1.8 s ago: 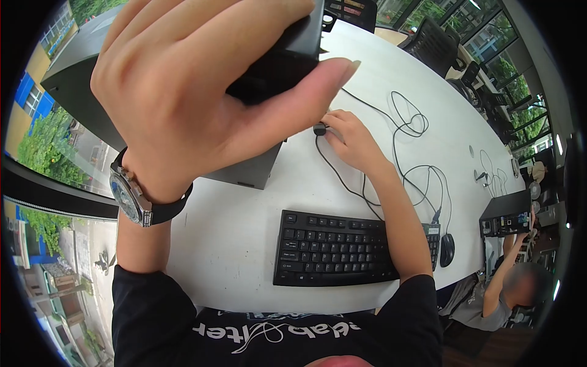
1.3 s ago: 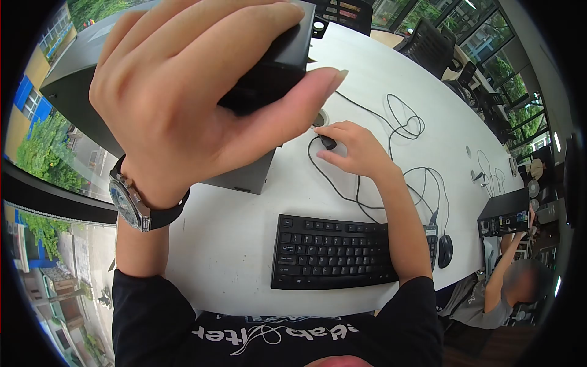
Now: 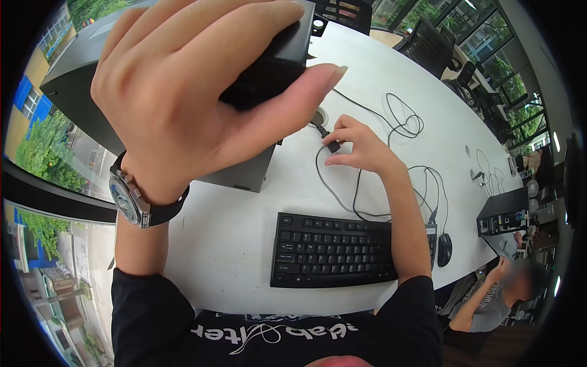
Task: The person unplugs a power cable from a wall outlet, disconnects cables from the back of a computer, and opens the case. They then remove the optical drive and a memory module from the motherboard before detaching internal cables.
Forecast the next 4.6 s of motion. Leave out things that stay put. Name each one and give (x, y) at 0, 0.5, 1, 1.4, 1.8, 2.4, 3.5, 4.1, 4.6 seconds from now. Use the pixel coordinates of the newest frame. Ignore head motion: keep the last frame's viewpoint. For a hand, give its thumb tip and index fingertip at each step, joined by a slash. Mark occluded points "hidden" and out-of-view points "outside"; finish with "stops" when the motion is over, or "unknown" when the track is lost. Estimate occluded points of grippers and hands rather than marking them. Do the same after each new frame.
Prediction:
black desktop computer case: (202, 106) (202, 105) (206, 102) (205, 102) (204, 101) (190, 98) (151, 110) (150, 105) (153, 103)
left hand: (295, 64)/(295, 8) (293, 65)/(295, 9) (296, 60)/(298, 8) (295, 63)/(296, 9) (296, 63)/(297, 9) (294, 64)/(289, 10) (65, 86)/(101, 63) (60, 94)/(100, 65) (62, 95)/(96, 72)
right hand: (328, 159)/(327, 143) (330, 135)/(327, 130) (329, 132)/(325, 127) (328, 134)/(326, 130) (333, 129)/(332, 126) (339, 119)/(338, 120) (225, 90)/(301, 37) (248, 104)/(295, 59) (260, 91)/(287, 52)

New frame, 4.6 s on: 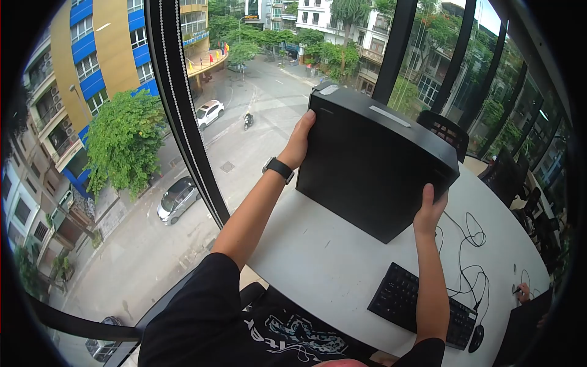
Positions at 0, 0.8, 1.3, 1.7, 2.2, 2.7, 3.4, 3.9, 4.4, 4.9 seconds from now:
black desktop computer case: (371, 163) (366, 164) (361, 179) (359, 177) (359, 182) (366, 168) (365, 177) (360, 168) (363, 169) (381, 168)
computer case side panel: hidden hidden hidden hidden hidden hidden hidden hidden (346, 171) (373, 170)
left hand: (310, 111)/(324, 115) (293, 140)/(315, 140) (288, 176)/(307, 176) (297, 176)/(315, 177) (333, 181)/(346, 193) unknown
right hand: (428, 183)/(435, 169) (441, 173)/(429, 167) (438, 158)/(418, 155) (434, 157)/(415, 154) (427, 155)/(414, 151) (302, 250)/(301, 221) (319, 235)/(313, 222) (305, 219)/(306, 196) (360, 197)/(366, 159) (407, 187)/(434, 148)

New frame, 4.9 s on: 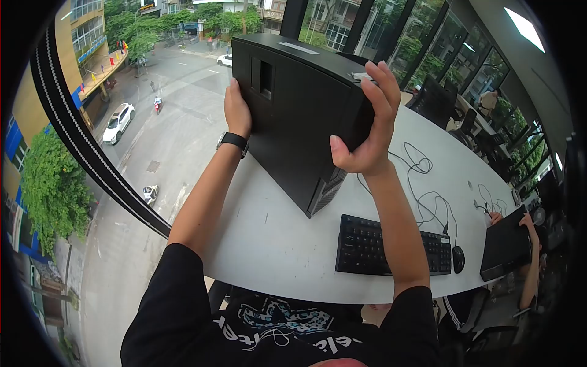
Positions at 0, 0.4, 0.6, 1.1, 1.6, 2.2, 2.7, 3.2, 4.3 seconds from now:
black desktop computer case: (298, 119) (304, 116) (306, 115) (308, 110) (314, 105) (320, 105) (319, 107) (315, 109) (328, 111)
computer case side panel: (289, 124) (297, 123) (302, 119) (306, 116) (311, 111) (318, 112) (315, 113) (312, 114) (327, 118)
left hand: (230, 80)/(245, 85) (232, 82)/(242, 94) (232, 83)/(242, 94) (237, 86)/(241, 97) (243, 88)/(242, 99) (251, 90)/(248, 102) (253, 93)/(247, 102) (253, 99)/(245, 105) (305, 84)/(296, 48)
right hand: (335, 133)/(361, 80) (352, 133)/(383, 81) (356, 132)/(387, 79) (369, 124)/(397, 76) (377, 115)/(404, 72) (382, 113)/(408, 76) (386, 113)/(399, 83) (386, 116)/(374, 103) (391, 119)/(380, 101)

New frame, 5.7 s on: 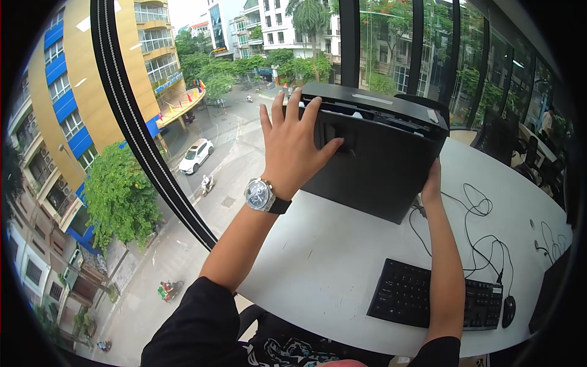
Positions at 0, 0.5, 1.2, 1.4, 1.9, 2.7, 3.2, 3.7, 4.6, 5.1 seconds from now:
computer case side panel: (365, 165) (330, 240) (318, 250) (319, 248) (319, 252) (319, 253) (321, 252) (320, 257) stops
black optical drive with yellow label: hidden (390, 154) (390, 154) (390, 154) (390, 154) (390, 154) (390, 154) (391, 155) (378, 174) (351, 235)
left hand: (333, 140)/(318, 101) (289, 243)/(317, 222) (281, 254)/(303, 235) (280, 252)/(304, 233) (283, 276)/(302, 245) (295, 299)/(300, 250) (292, 296)/(304, 255) (380, 163)/(359, 126) (369, 190)/(363, 176) (345, 227)/(336, 228)

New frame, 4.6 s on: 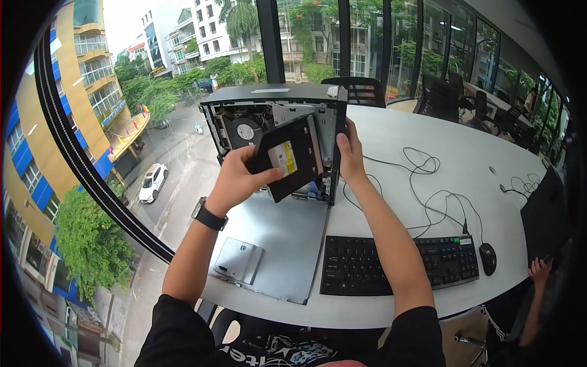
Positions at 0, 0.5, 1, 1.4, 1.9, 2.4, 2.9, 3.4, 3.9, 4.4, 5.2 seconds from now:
black desktop computer case: (275, 138) (280, 142) (278, 142) (278, 144) (277, 144) (278, 142) (277, 143) (283, 141) (292, 135) (284, 136) (283, 139)
black optical drive with yellow label: (289, 158) (282, 221) (292, 218) (294, 223) stops
left hand: (279, 174)/(273, 163) (272, 214)/(266, 217) (283, 217)/(265, 206) (280, 217)/(269, 209) (261, 172)/(254, 161) (258, 184)/(248, 184) (208, 181)/(203, 188) (248, 205)/(246, 200) (272, 235)/(272, 216) (275, 253)/(281, 217) (274, 246)/(280, 216)
right hand: (337, 133)/(340, 116) (336, 132)/(339, 117) (337, 132)/(338, 116) (337, 133)/(338, 116) (338, 132)/(339, 116) (339, 133)/(339, 115) (340, 131)/(338, 117) (350, 137)/(342, 126) (363, 139)/(345, 134) (348, 157)/(342, 147) (345, 157)/(339, 147)

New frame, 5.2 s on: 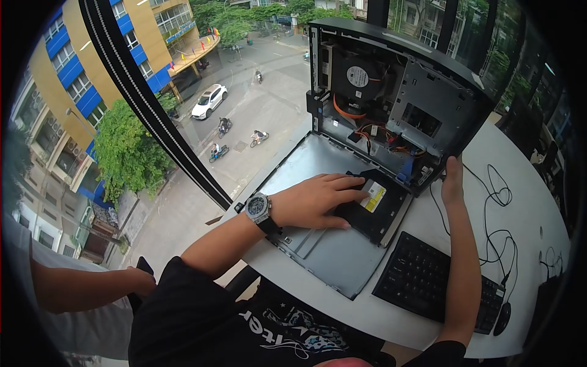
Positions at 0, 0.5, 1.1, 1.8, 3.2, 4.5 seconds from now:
left hand: (348, 225)/(368, 192) (348, 224)/(366, 194) (345, 225)/(364, 194) (346, 223)/(365, 193) (392, 141)/(383, 118) (408, 150)/(406, 146)
right hand: (453, 154)/(444, 138) (456, 155)/(446, 142) (459, 153)/(445, 144) (454, 153)/(444, 142) (445, 155)/(456, 128) (434, 158)/(473, 134)

